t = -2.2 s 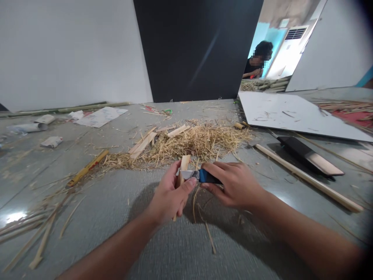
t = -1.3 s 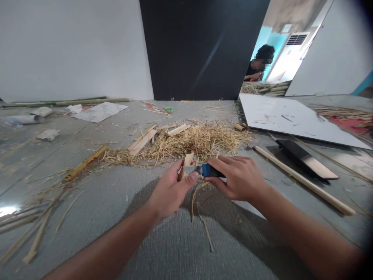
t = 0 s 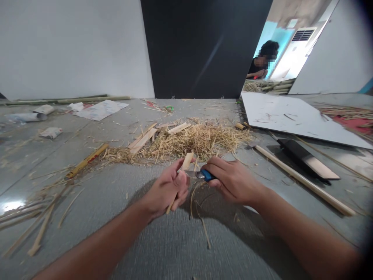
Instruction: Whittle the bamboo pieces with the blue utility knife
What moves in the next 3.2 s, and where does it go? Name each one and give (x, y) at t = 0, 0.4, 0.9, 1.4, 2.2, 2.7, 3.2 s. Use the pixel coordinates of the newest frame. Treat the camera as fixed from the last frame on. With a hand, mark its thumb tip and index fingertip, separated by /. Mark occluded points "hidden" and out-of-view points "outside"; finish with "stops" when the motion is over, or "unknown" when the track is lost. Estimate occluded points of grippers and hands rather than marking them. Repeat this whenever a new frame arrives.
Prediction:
blue utility knife: (207, 175) (207, 171) (206, 173) (205, 172) (200, 172) stops
short flat bamboo piece: (181, 177) (182, 183) stops
left hand: (186, 168)/(195, 162) (186, 167)/(193, 161) (187, 167)/(195, 162) (188, 167)/(196, 163) (186, 166)/(192, 168) (185, 167)/(188, 174) (186, 166)/(189, 175)
right hand: (207, 184)/(203, 173) (209, 176)/(203, 168) (210, 177)/(203, 170) (206, 177)/(204, 173) (203, 178)/(202, 173) stops

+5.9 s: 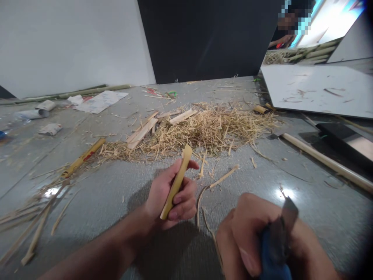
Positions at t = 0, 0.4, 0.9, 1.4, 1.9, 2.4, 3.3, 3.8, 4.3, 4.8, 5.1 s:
blue utility knife: (276, 247) (266, 242) (231, 166) (215, 173) (214, 173) (214, 173) (214, 172) (212, 175) (212, 175) (213, 176) (215, 177)
short flat bamboo piece: (177, 182) (176, 182) (183, 186) (187, 194) (186, 194) (186, 193) (187, 194) (185, 201) (189, 201) (188, 204) (187, 204)
left hand: (180, 162)/(198, 167) (180, 162)/(197, 167) (189, 170)/(197, 153) (191, 175)/(195, 149) (191, 174)/(196, 149) (190, 173)/(195, 149) (191, 173)/(196, 149) (193, 177)/(198, 152) (195, 179)/(195, 151) (197, 180)/(192, 147) (197, 182)/(193, 149)

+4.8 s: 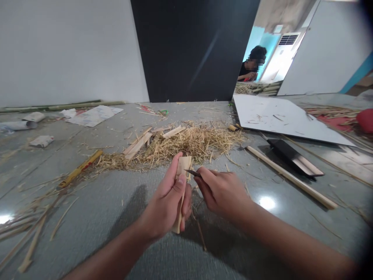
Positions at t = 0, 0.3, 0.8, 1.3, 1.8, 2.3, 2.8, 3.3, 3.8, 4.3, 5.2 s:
blue utility knife: (198, 175) (199, 175) (200, 176) (199, 188) (206, 168) (202, 170) (198, 176) (203, 167) (192, 169) (190, 178) (193, 184)
short flat bamboo piece: (181, 193) (180, 193) (179, 192) (179, 191) (176, 187) (173, 187) (173, 187) (167, 189) (168, 190) (171, 192) (172, 195)
left hand: (187, 175)/(183, 155) (187, 175)/(183, 156) (182, 174)/(189, 157) (181, 172)/(187, 158) (187, 176)/(181, 162) (181, 171)/(180, 171) (187, 183)/(181, 163) (182, 178)/(175, 169) (182, 187)/(175, 166) (187, 187)/(181, 170) (190, 189)/(185, 173)
right hand: (197, 180)/(200, 184) (197, 180)/(200, 184) (198, 182)/(201, 184) (196, 191)/(201, 194) (200, 170)/(197, 164) (196, 175)/(194, 167) (193, 182)/(192, 173) (196, 168)/(198, 161) (185, 177)/(186, 165) (184, 186)/(183, 171) (186, 191)/(182, 172)

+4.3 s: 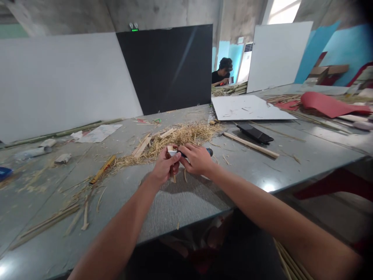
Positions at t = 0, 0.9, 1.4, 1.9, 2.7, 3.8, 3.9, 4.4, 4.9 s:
blue utility knife: (183, 154) (185, 156) (185, 155) (186, 151) (186, 145) (188, 159) (188, 159) (188, 157) (183, 154)
left hand: (181, 154)/(177, 150) (182, 155)/(179, 150) (184, 155)/(180, 150) (183, 152)/(177, 152) (181, 151)/(174, 151) (188, 158)/(180, 160) (188, 159)/(179, 160) (187, 161)/(176, 162) (182, 153)/(173, 160)
right hand: (180, 158)/(178, 151) (181, 160)/(177, 151) (182, 157)/(180, 151) (183, 151)/(186, 149) (182, 148)/(182, 145) (186, 163)/(183, 160) (186, 164)/(184, 161) (186, 159)/(189, 157) (182, 155)/(186, 154)

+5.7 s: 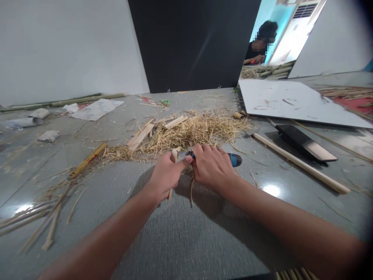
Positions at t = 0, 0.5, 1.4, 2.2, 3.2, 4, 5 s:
blue utility knife: (193, 156) (198, 165) (200, 167) (199, 165) (198, 168) (197, 172) (210, 149)
short flat bamboo piece: (174, 166) (175, 164) (179, 181) (177, 167) (176, 167) (181, 165) (169, 159)
left hand: (191, 156)/(179, 163) (193, 170)/(179, 168) (186, 167)/(188, 164) (196, 173)/(184, 167) (197, 170)/(182, 170) (196, 173)/(192, 169) (184, 161)/(174, 165)
right hand: (192, 158)/(197, 157) (194, 171)/(197, 167) (194, 176)/(193, 168) (198, 170)/(201, 166) (192, 175)/(196, 169) (192, 178)/(196, 171) (206, 152)/(213, 155)

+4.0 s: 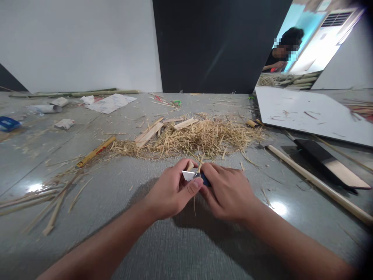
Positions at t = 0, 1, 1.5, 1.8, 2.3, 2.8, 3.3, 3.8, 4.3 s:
blue utility knife: (204, 179) (220, 157) (197, 177) (203, 179) (206, 172) (239, 147) (207, 170) (205, 177) (207, 173)
short flat bamboo piece: (188, 170) (176, 161) (188, 168) (188, 169) (182, 165) (170, 156) (182, 168) (187, 170) (182, 169)
left hand: (204, 181)/(199, 175) (192, 166)/(180, 167) (201, 178)/(188, 178) (201, 181)/(192, 174) (196, 174)/(187, 170) (185, 157)/(173, 163) (200, 175)/(185, 170) (203, 180)/(193, 175) (196, 176)/(184, 174)
right hand: (198, 185)/(202, 178) (216, 159)/(222, 163) (197, 186)/(200, 183) (199, 184)/(205, 180) (201, 175)/(210, 173) (232, 143)/(238, 150) (200, 178)/(205, 172) (199, 186)/(204, 181) (200, 177)/(209, 174)

